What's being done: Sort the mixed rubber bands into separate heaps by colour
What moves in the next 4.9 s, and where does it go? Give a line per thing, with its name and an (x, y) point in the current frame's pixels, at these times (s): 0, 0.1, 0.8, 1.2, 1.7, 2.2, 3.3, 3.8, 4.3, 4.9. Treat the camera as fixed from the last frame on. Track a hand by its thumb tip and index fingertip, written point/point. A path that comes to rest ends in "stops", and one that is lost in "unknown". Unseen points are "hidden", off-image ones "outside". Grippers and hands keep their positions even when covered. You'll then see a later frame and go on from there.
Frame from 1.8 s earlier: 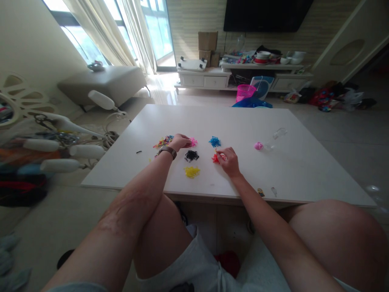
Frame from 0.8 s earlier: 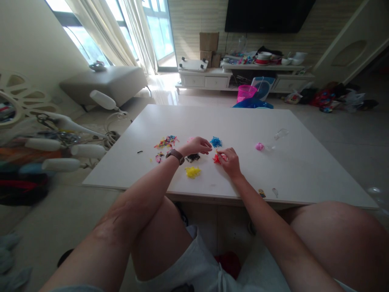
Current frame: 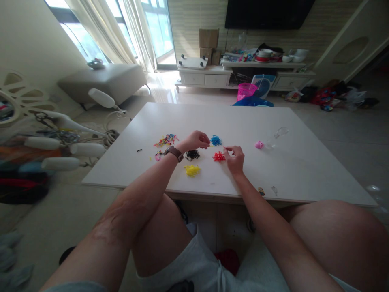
yellow rubber band: (209, 146) (207, 146) (196, 164) (194, 166) (195, 166) hidden hidden hidden hidden hidden
left hand: (210, 147)/(209, 145) (209, 148)/(208, 145) (195, 167)/(198, 162) (192, 168)/(197, 163) (194, 168)/(198, 164) (185, 141)/(185, 140) unknown

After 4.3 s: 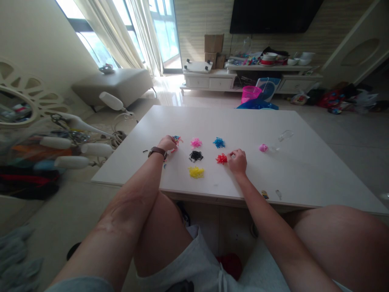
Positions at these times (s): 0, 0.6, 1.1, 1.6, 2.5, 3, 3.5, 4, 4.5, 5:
black rubber band: hidden hidden hidden hidden (176, 140) (194, 150) (197, 154) hidden hidden hidden
pink rubber band: hidden hidden hidden hidden (177, 142) (195, 148) (198, 151) (193, 145) (193, 142) (191, 146)
left hand: (177, 150)/(177, 147) (175, 152)/(175, 148) (174, 150)/(176, 147) (176, 148)/(176, 144) (178, 142)/(176, 140) (193, 151)/(195, 147) (198, 155)/(199, 151) (195, 148)/(194, 144) (197, 141)/(192, 138) (195, 147)/(192, 144)

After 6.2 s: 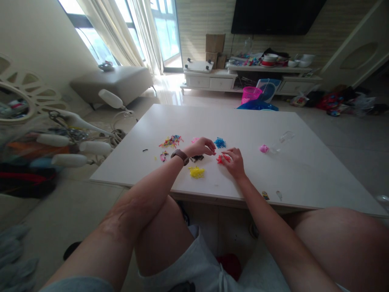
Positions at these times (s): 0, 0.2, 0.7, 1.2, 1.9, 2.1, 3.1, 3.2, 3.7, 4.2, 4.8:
red rubber band: (215, 154) (217, 155) (218, 156) (219, 155) (225, 157) (225, 158) hidden hidden hidden hidden hidden
left hand: (215, 155)/(215, 151) (217, 157)/(217, 152) (218, 158)/(219, 153) (218, 158)/(219, 154) (200, 137)/(196, 135) (193, 134)/(190, 133) unknown
right hand: (222, 155)/(221, 154) (220, 156)/(220, 154) (220, 156)/(219, 156) (220, 156)/(220, 155) (225, 156)/(227, 160) (226, 154)/(228, 160) (230, 152)/(232, 158) stops

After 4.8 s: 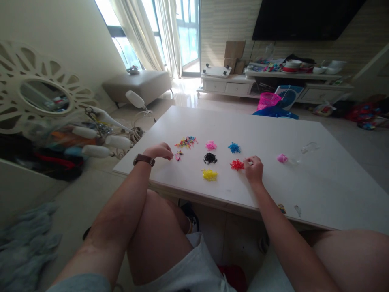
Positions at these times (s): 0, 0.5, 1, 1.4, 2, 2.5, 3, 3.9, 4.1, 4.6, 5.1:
yellow rubber band: hidden (172, 158) (191, 150) (209, 155) (213, 154) (213, 155) (215, 156) (211, 170) (211, 170) (210, 170) hidden
left hand: (173, 159)/(172, 158) (172, 160)/(172, 157) (191, 152)/(190, 153) (209, 157)/(209, 157) (215, 155)/(214, 157) (213, 156)/(213, 157) (214, 156)/(213, 157) (210, 155)/(209, 154) (210, 156)/(210, 156) stops
right hand: (246, 159)/(246, 164) (245, 159)/(246, 164) (234, 159)/(234, 161) (209, 158)/(208, 156) (214, 156)/(212, 156) (215, 156)/(214, 156) (218, 157)/(214, 157) (215, 169)/(212, 171) (217, 169)/(212, 170) (218, 169)/(213, 171) (215, 160)/(215, 160)

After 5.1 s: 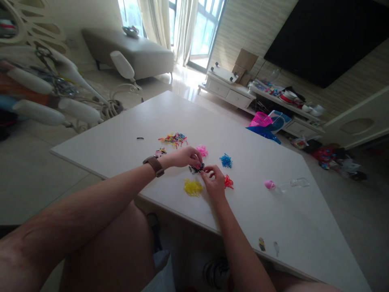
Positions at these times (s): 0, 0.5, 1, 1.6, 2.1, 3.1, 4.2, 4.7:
pink rubber band: (201, 166) (202, 167) (195, 151) (195, 150) (195, 152) hidden hidden hidden
blue rubber band: (202, 169) (204, 169) (205, 169) (206, 167) (235, 164) hidden hidden hidden
left hand: (201, 166)/(201, 165) (202, 167)/(203, 166) (195, 151)/(195, 151) (195, 150)/(195, 149) (193, 152)/(194, 151) (172, 142)/(173, 139) (176, 148)/(180, 147) (178, 146)/(180, 146)
right hand: (203, 172)/(203, 171) (206, 170)/(204, 172) (207, 170)/(206, 172) (211, 170)/(210, 171) (237, 164)/(237, 166) (238, 166)/(237, 167) stops

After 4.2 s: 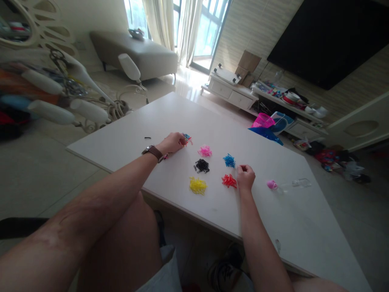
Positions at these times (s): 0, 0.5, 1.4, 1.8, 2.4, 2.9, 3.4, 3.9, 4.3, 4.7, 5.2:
red rubber band: hidden hidden hidden (175, 141) (196, 150) (214, 166) (215, 167) (233, 175) (231, 177) hidden hidden
red rubber band: hidden hidden hidden hidden hidden hidden hidden (211, 162) (211, 163) (213, 165) (216, 171)
left hand: (181, 147)/(185, 147) (184, 146)/(185, 145) (171, 148)/(175, 145) (170, 146)/(175, 144) (198, 150)/(197, 146) (215, 166)/(216, 162) (216, 166)/(216, 161) (214, 165)/(212, 159) (214, 166)/(212, 160) (216, 168)/(213, 163) (218, 173)/(215, 168)
right hand: (240, 167)/(239, 168) (240, 166)/(239, 168) (239, 167)/(238, 169) (239, 167)/(238, 168) (238, 167)/(236, 169) (212, 172)/(211, 169) (216, 171)/(213, 171) (237, 172)/(237, 173) (235, 176)/(234, 177) (234, 176)/(232, 176) (218, 174)/(215, 173)

